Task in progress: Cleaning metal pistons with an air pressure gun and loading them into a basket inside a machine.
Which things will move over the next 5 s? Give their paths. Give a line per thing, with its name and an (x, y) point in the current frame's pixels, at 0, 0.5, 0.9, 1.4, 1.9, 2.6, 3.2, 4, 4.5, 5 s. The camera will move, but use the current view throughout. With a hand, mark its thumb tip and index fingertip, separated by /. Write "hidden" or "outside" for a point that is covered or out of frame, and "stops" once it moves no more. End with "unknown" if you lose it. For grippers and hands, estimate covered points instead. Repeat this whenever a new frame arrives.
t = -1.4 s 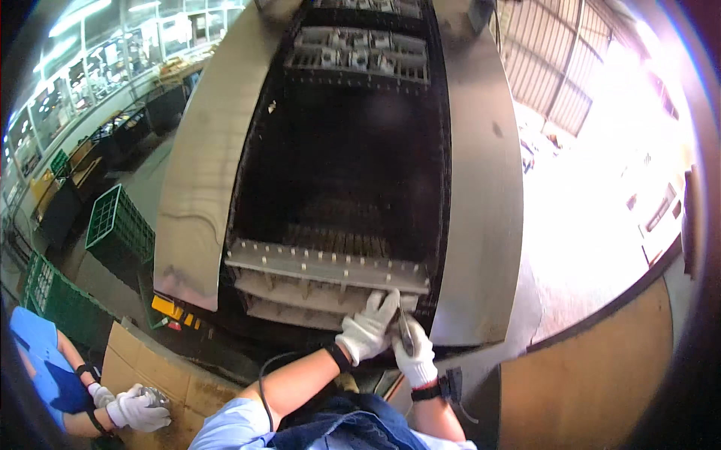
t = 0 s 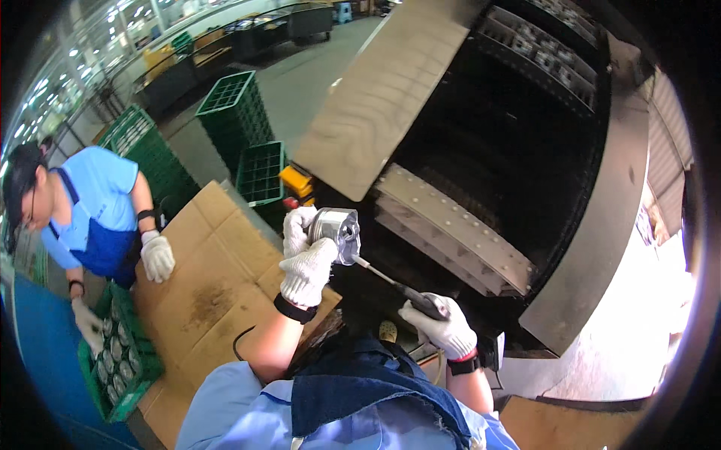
silver metal piston: (336, 235) (229, 271) (206, 300) (190, 308) (119, 303) (119, 303) hidden hidden hidden hidden
black air pressure gun: (418, 300) (324, 293) (290, 305) (307, 308) hidden hidden hidden (384, 306) (388, 309) (384, 301)
left hand: (326, 241)/(314, 213) (246, 278)/(224, 254) (208, 306)/(199, 299) (200, 309)/(188, 301) (359, 307)/(333, 311) (463, 429)/(420, 435) (562, 435)/(462, 427) (424, 121)/(409, 89) (403, 166)/(389, 126) (390, 160)/(378, 125)
right hand: (404, 311)/(407, 313) (313, 310)/(316, 306) (281, 326)/(284, 318) (303, 331)/(311, 327) (358, 339)/(358, 324) (364, 335)/(364, 321) (373, 329)/(373, 316) (380, 320)/(378, 310) (385, 323)/(381, 310) (386, 315)/(379, 299)

